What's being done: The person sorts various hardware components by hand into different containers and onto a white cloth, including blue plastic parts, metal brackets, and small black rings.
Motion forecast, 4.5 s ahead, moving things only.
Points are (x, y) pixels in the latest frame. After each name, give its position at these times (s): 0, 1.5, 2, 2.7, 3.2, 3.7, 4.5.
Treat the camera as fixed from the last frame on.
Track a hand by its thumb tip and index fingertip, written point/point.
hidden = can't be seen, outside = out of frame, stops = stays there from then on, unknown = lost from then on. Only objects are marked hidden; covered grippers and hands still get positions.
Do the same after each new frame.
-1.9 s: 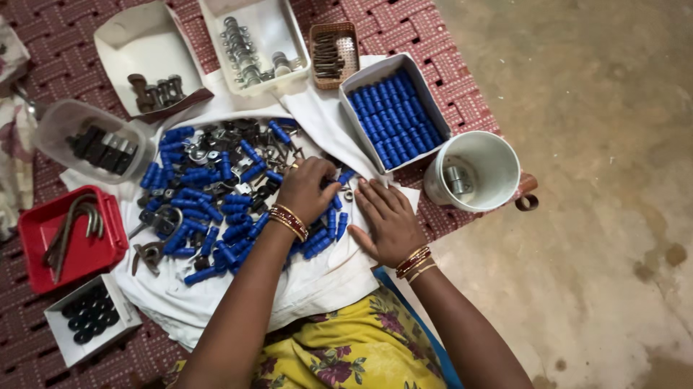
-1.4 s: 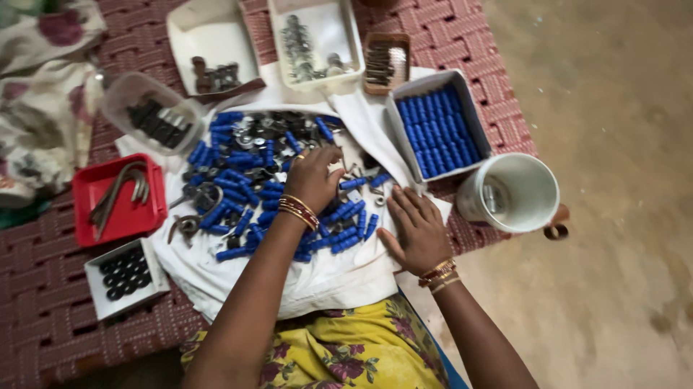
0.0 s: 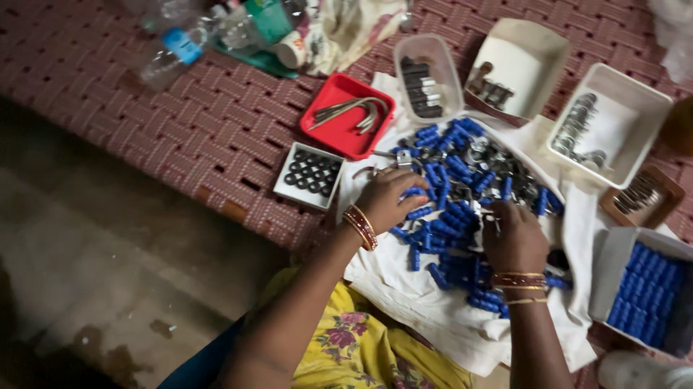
small black ring: hidden (368, 193) (327, 192) (299, 184) stops
left hand: (425, 200)/(423, 188) (298, 162)/(296, 155) (299, 164)/(294, 153) (301, 174)/(300, 157) stops
right hand: (489, 218)/(493, 210) (375, 201)/(372, 186) (338, 194)/(328, 181) (311, 188)/(297, 174) (309, 190)/(298, 179) (307, 190)/(296, 183) (313, 189)/(303, 175)

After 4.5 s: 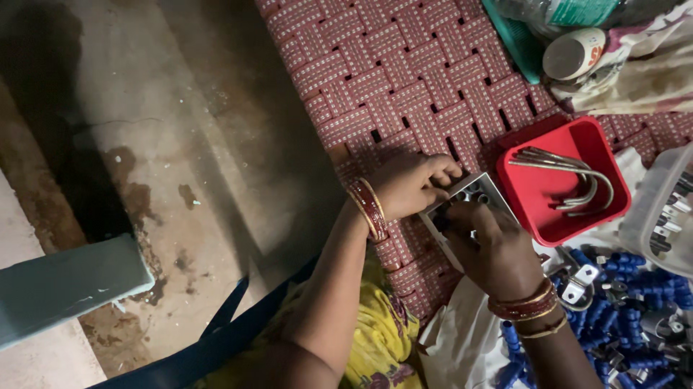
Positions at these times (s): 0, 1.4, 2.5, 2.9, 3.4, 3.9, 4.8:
small black ring: (441, 220) (480, 245) hidden hidden hidden hidden hidden
left hand: (445, 195)/(456, 173) (457, 212)/(470, 179) (460, 240)/(468, 235) (462, 243)/(465, 240) (461, 234)/(462, 241) (473, 233)/(479, 223) (445, 237)/(448, 238)
right hand: (454, 233)/(458, 213) (491, 262)/(507, 239) (490, 322)/(526, 306) (459, 272)/(510, 247) (460, 267)/(509, 248) (449, 270)/(495, 257) (442, 272)/(485, 258)

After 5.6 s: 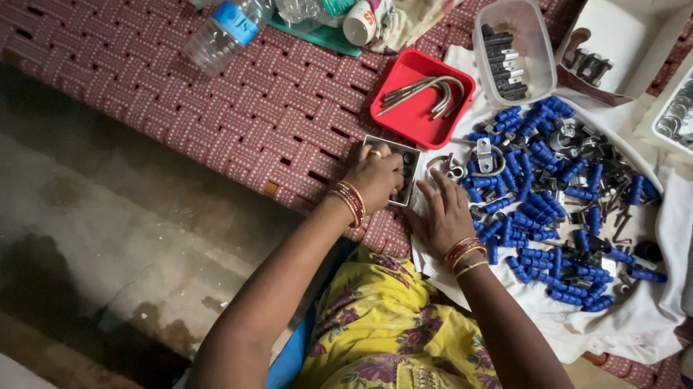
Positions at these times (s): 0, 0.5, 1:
left hand: (395, 188)/(394, 190) (395, 194)/(393, 194) (399, 205)/(393, 187)

